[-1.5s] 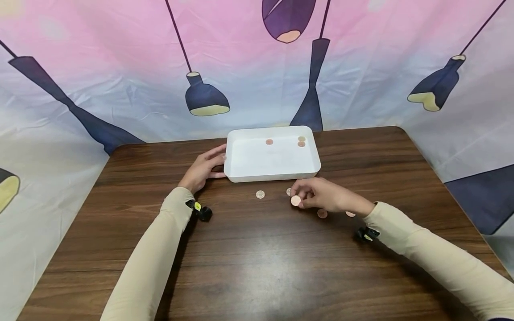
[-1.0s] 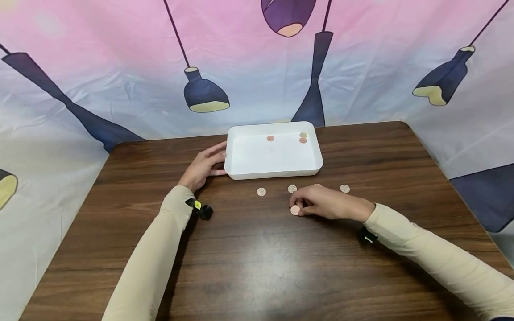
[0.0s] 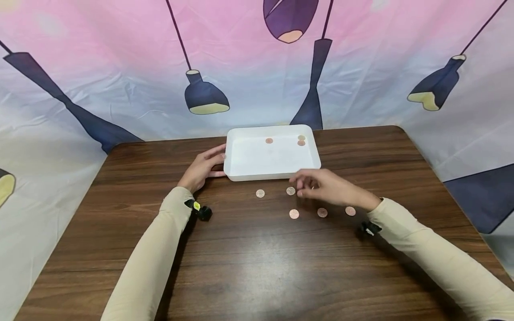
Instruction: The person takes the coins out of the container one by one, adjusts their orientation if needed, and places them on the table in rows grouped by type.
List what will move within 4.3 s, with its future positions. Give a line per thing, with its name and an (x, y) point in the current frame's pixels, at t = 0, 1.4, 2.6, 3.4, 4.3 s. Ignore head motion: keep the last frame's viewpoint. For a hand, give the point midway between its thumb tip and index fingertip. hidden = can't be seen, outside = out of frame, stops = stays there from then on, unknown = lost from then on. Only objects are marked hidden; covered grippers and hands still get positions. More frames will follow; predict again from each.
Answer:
copper coin: (301, 143) (284, 160) (271, 156) (275, 154) (276, 156)
right hand: (288, 189) (276, 160) (264, 154) (268, 156) (268, 155)

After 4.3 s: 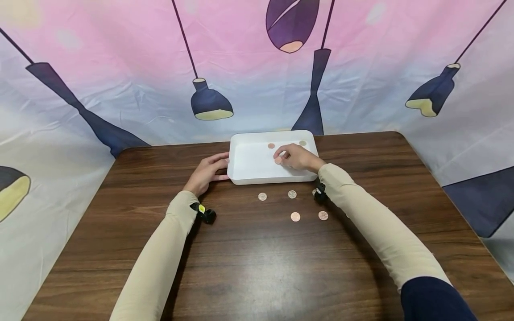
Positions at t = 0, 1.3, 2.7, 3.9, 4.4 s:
copper coin: (278, 160) (277, 170) (263, 212) stops
right hand: (270, 159) (271, 173) (256, 215) (259, 216) (267, 187)

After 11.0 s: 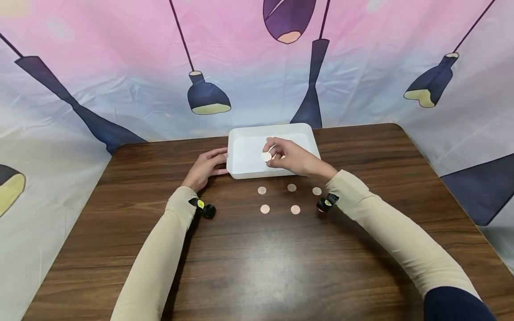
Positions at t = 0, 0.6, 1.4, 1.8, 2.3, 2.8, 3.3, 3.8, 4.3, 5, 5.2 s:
silver coin: (266, 156) (245, 182) (240, 192) stops
copper coin: (269, 139) (269, 139) (269, 139) (269, 139) (269, 139) (269, 139) (269, 139) (269, 141) (271, 152) stops
right hand: (260, 158) (239, 184) (232, 193) (231, 194) (232, 192) (254, 154) (261, 140) (264, 144) (267, 152) stops

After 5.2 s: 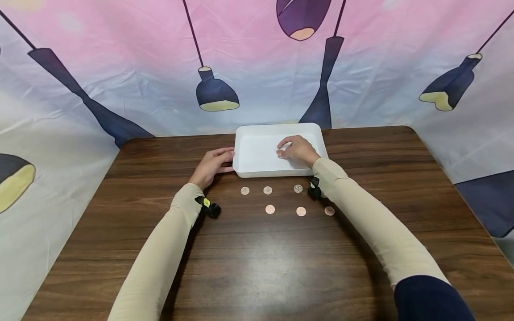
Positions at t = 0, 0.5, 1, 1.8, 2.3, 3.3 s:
copper coin: (279, 152) (282, 154) (284, 154) (273, 159) (246, 190) (242, 208)
right hand: (271, 152) (274, 152) (276, 154) (265, 161) (242, 192) (237, 210)

